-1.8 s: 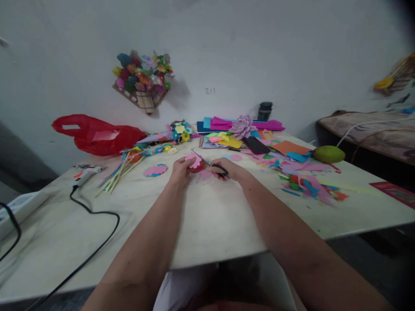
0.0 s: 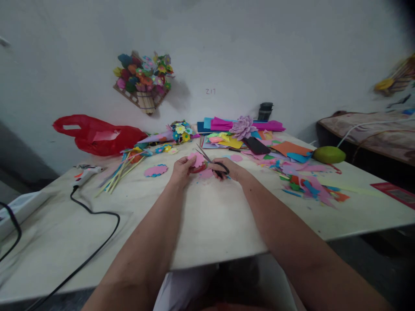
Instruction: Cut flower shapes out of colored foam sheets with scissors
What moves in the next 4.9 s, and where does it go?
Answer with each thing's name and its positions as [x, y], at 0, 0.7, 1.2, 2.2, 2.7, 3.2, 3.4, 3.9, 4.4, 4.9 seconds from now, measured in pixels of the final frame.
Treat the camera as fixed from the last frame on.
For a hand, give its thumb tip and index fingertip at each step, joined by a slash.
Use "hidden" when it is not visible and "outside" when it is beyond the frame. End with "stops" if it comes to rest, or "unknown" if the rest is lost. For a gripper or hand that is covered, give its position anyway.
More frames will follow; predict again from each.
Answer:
black-handled scissors: [212, 162] [213, 162] [216, 154] [218, 154] [220, 153] [215, 155] [215, 154] [212, 161] [206, 162] [206, 163]
pink foam flower cutout: [197, 160] [199, 163] [203, 167] [206, 164] [203, 166] [202, 166] [203, 167] [194, 159] stops
left hand: [198, 156]/[193, 162] [201, 160]/[196, 164] [205, 164]/[202, 167] [204, 168]/[204, 156] [204, 160]/[200, 165] [204, 160]/[200, 164] [205, 161]/[201, 164] [200, 156]/[196, 159] [197, 155]/[191, 158] [196, 155]/[191, 158]
right hand: [205, 165]/[212, 171] [205, 166]/[211, 170] [207, 162]/[211, 156] [212, 162]/[213, 156] [213, 154]/[215, 155] [208, 164]/[209, 158] [208, 164]/[209, 156] [203, 161]/[208, 163] [203, 163]/[206, 172] [203, 164]/[205, 172]

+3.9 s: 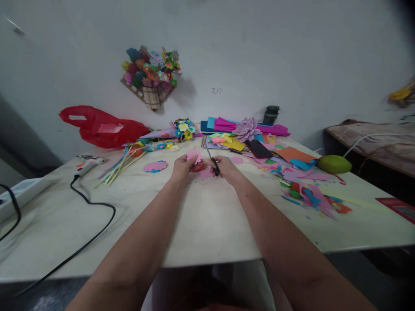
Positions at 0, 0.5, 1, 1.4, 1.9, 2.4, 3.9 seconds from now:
right hand: [203, 160]/[208, 163] [202, 163]/[205, 172] [203, 163]/[204, 171] [201, 164]/[204, 172] [201, 165]/[205, 172] [201, 165]/[204, 172] [203, 167]/[208, 173]

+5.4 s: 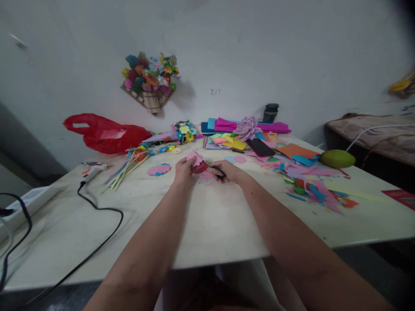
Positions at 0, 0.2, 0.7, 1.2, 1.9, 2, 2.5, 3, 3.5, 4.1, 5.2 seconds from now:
black-handled scissors: [209, 166] [209, 166] [213, 162] [219, 155] [215, 155] [214, 157] [209, 162] stops
pink foam flower cutout: [195, 159] [195, 159] [196, 159] [203, 164] [202, 160] [200, 158] [194, 157] stops
left hand: [198, 156]/[194, 159] [198, 156]/[194, 159] [200, 156]/[193, 161] [207, 163]/[204, 164] [206, 162]/[202, 161] [204, 159]/[200, 160] [199, 156]/[195, 158] stops
right hand: [206, 170]/[211, 175] [205, 171]/[211, 174] [207, 164]/[212, 169] [211, 162]/[213, 156] [209, 166]/[209, 157] [209, 167]/[209, 160] [206, 161]/[206, 169] [204, 163]/[206, 172] [203, 165]/[205, 171] stops

